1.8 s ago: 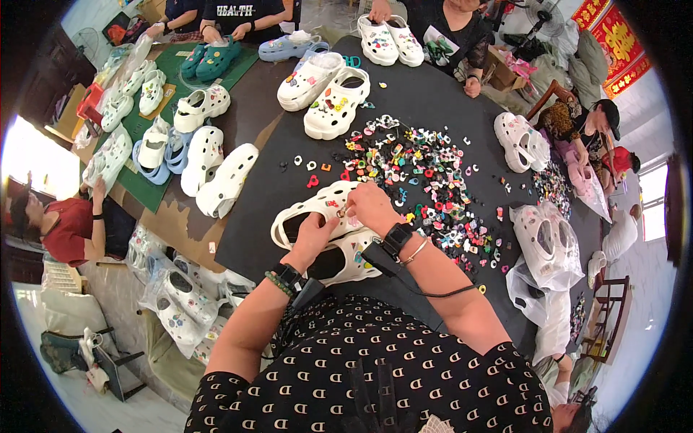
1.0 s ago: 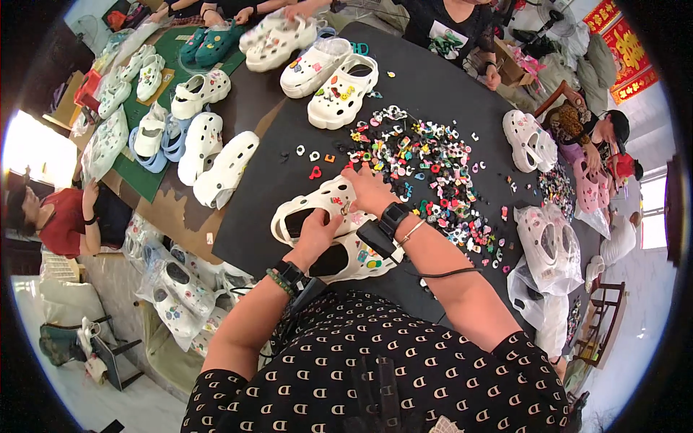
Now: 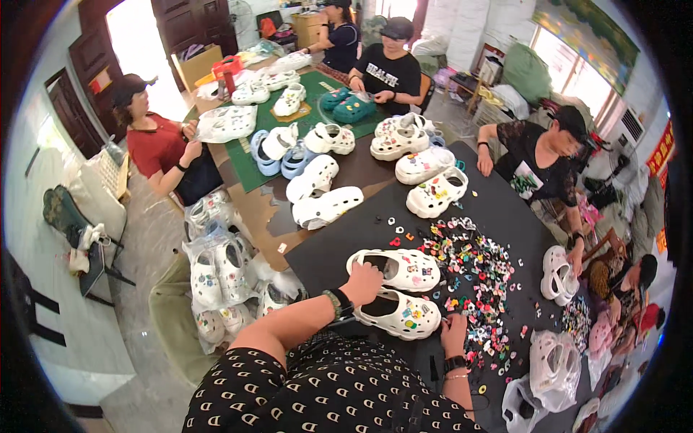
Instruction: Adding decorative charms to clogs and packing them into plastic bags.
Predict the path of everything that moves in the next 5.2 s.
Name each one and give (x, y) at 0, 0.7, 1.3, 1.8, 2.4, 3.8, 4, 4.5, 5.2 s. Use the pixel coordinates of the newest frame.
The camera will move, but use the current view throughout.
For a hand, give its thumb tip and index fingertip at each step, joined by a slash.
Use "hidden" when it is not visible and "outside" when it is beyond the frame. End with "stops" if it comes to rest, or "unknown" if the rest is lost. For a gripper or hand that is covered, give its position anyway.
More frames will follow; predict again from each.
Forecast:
white clog with pink charms: (395, 268) (322, 171) (305, 147) stops
white clog with colorful charms: (396, 313) (342, 208) (339, 163) (337, 138) stops
white clog with green and yellow charms: hidden hidden hidden hidden (207, 277) (207, 212) (325, 203) (360, 294) (359, 290)
white clog with blue flower charm: hidden hidden hidden hidden (231, 268) (244, 235) (329, 254) (398, 285) (397, 280)
clear plastic bag: hidden hidden hidden hidden (218, 271) (227, 218) (328, 231) (383, 292) (383, 290)
left hand: (371, 288)/(372, 283) (306, 204)/(300, 196) (302, 183)/(301, 175) (270, 222)/(267, 215) (203, 278)/(194, 270) (218, 229)/(218, 222) (293, 241)/(299, 237) (392, 313)/(402, 313) (397, 309)/(413, 302)
right hand: (444, 323)/(448, 319) (435, 335)/(438, 331) (426, 336)/(432, 325) (432, 336)/(433, 330) (441, 340)/(443, 329) (426, 343)/(432, 332) (427, 344)/(432, 335) (426, 335)/(429, 336) (407, 324)/(409, 312)

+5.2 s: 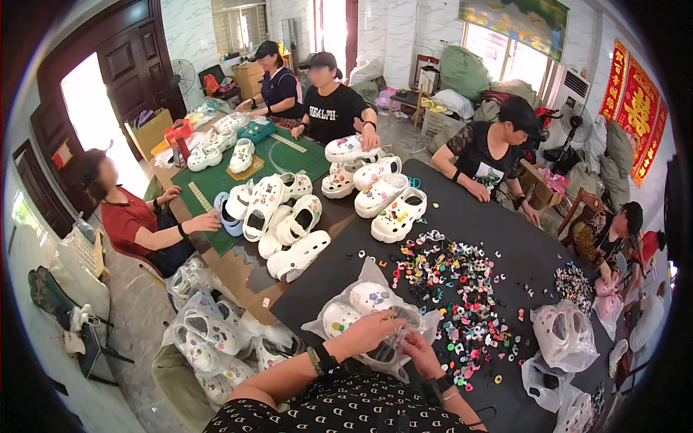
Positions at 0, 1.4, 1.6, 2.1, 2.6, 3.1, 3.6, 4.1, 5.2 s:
white clog with green and yellow charms: (346, 325) (347, 345) (359, 346) (378, 324) (399, 316) stops
white clog with blue flower charm: (381, 306) (379, 314) (387, 312) (414, 315) (424, 313) stops
clear plastic bag: (370, 319) (370, 316) (352, 303) (242, 268) (296, 278) (323, 333) (343, 307) (314, 285) (382, 314)
left hand: (388, 333)/(401, 323) (330, 302)/(321, 291) (307, 287)/(305, 289) (185, 271)/(193, 271) (273, 294)/(276, 275) (303, 302)/(301, 284) (327, 310)/(348, 309) (319, 302)/(316, 291) (345, 314)/(348, 309)
right hand: (403, 344)/(402, 332) (393, 344)/(394, 335) (405, 347)/(404, 338) (396, 342)/(406, 336) (374, 341)/(397, 281) (355, 348)/(342, 336) (355, 344)/(341, 319) (368, 332)/(382, 301) (394, 331)/(401, 316)

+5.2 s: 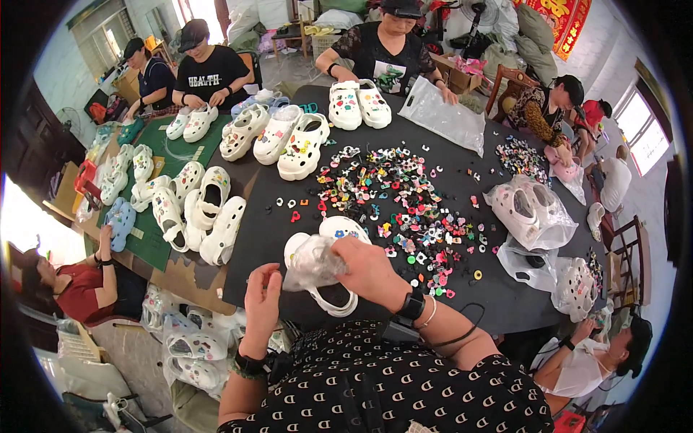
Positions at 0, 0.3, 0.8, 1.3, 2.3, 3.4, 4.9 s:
white clog with green and yellow charms: (322, 281) (322, 281) (322, 281) (305, 271) (309, 267) (312, 247) (304, 255)
white clog with blue flower charm: (346, 236) (346, 236) (346, 236) (346, 236) (346, 236) (346, 236) (347, 271)
clear plastic bag: (312, 262) (304, 275) (320, 294) (330, 281) (331, 289) (295, 273) (289, 261)
left hand: (278, 277)/(280, 270) (295, 280)/(299, 268) (318, 306)/(318, 284) (310, 284)/(291, 261) (327, 276)/(298, 244) (297, 256)/(321, 238) (333, 270)/(342, 269)
right hand: (334, 275)/(333, 257) (324, 294)/(317, 281) (331, 302)/(317, 267) (345, 287)/(345, 281) (330, 269)/(326, 256) (348, 312)/(349, 292) (374, 271)/(383, 259)

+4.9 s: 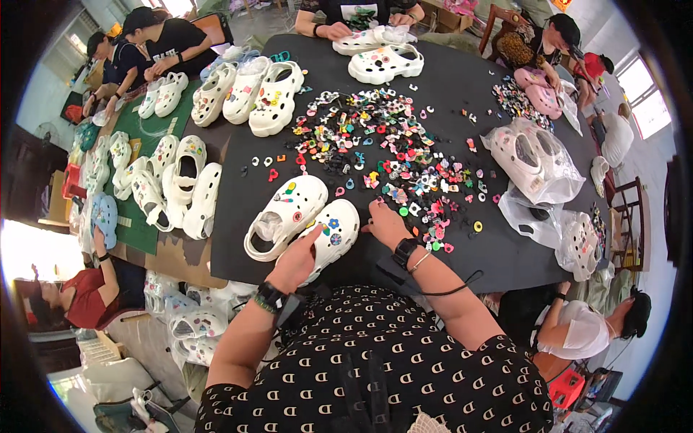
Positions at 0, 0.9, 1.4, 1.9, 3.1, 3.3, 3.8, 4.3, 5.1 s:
left hand: (319, 230)/(329, 227) (333, 231)/(336, 229) (332, 231)/(336, 230) (334, 231)/(338, 229) (340, 230)/(335, 226) (342, 233)/(337, 226) (340, 239)/(337, 231) (341, 231)/(335, 226) (344, 237)/(339, 230)
right hand: (366, 225)/(375, 211) (346, 234)/(347, 229) (343, 233)/(346, 228) (348, 230)/(343, 194) (345, 231)/(343, 197) (347, 230)/(343, 199) (342, 229)/(344, 198) (343, 230)/(342, 199) (348, 235)/(354, 203)

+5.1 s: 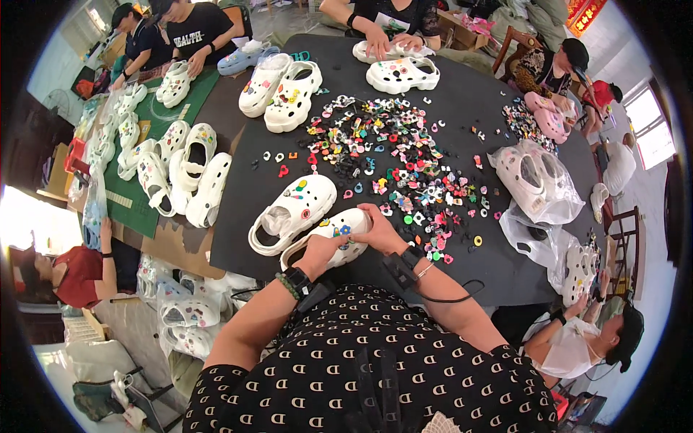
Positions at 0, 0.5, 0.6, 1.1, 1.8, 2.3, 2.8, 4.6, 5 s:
white clog with blue flower charm: (328, 240) (329, 241) (328, 241) (329, 242) (305, 255) stops
left hand: (347, 239)/(342, 232) (350, 244)/(345, 237) (349, 244)/(343, 237) (349, 241)/(346, 238) (316, 250)/(306, 257) (273, 208)/(269, 213) (294, 206)/(282, 218) (300, 211)/(296, 214) (298, 208)/(296, 210)
right hand: (351, 237)/(359, 207) (352, 239)/(359, 207) (351, 239)/(359, 208) (352, 240)/(361, 211) (343, 261)/(346, 233) (388, 254)/(392, 248) (383, 218)/(391, 205) (314, 210)/(315, 177) (316, 206)/(324, 178)

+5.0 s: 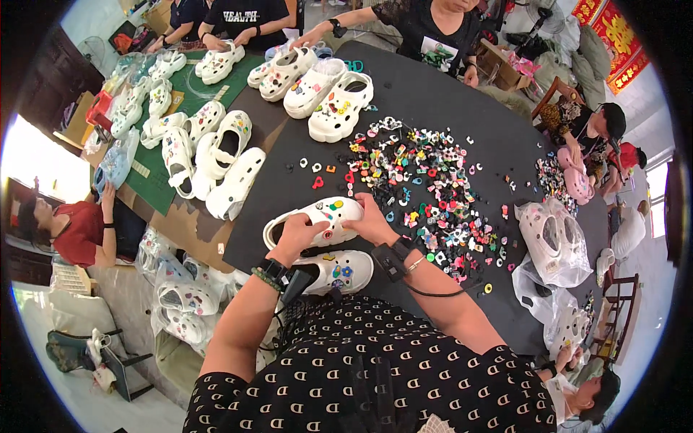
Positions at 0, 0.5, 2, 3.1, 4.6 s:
white clog with green and yellow charms: (316, 223) (316, 226) (149, 155) (152, 174) (152, 174)
white clog with blue flower charm: (332, 273) (324, 274) (191, 135) stops
bagged pair of white clogs: hidden (183, 308) (183, 308) (186, 303) (304, 219)
left hand: (326, 224)/(323, 225) (302, 267)/(291, 231) (192, 165)/(189, 168) (202, 306)/(179, 307) (240, 239)/(250, 233)
right hand: (343, 223)/(355, 197) (378, 258)/(385, 238) (390, 271)/(399, 241) (401, 268)/(406, 237) (382, 268)/(389, 241)

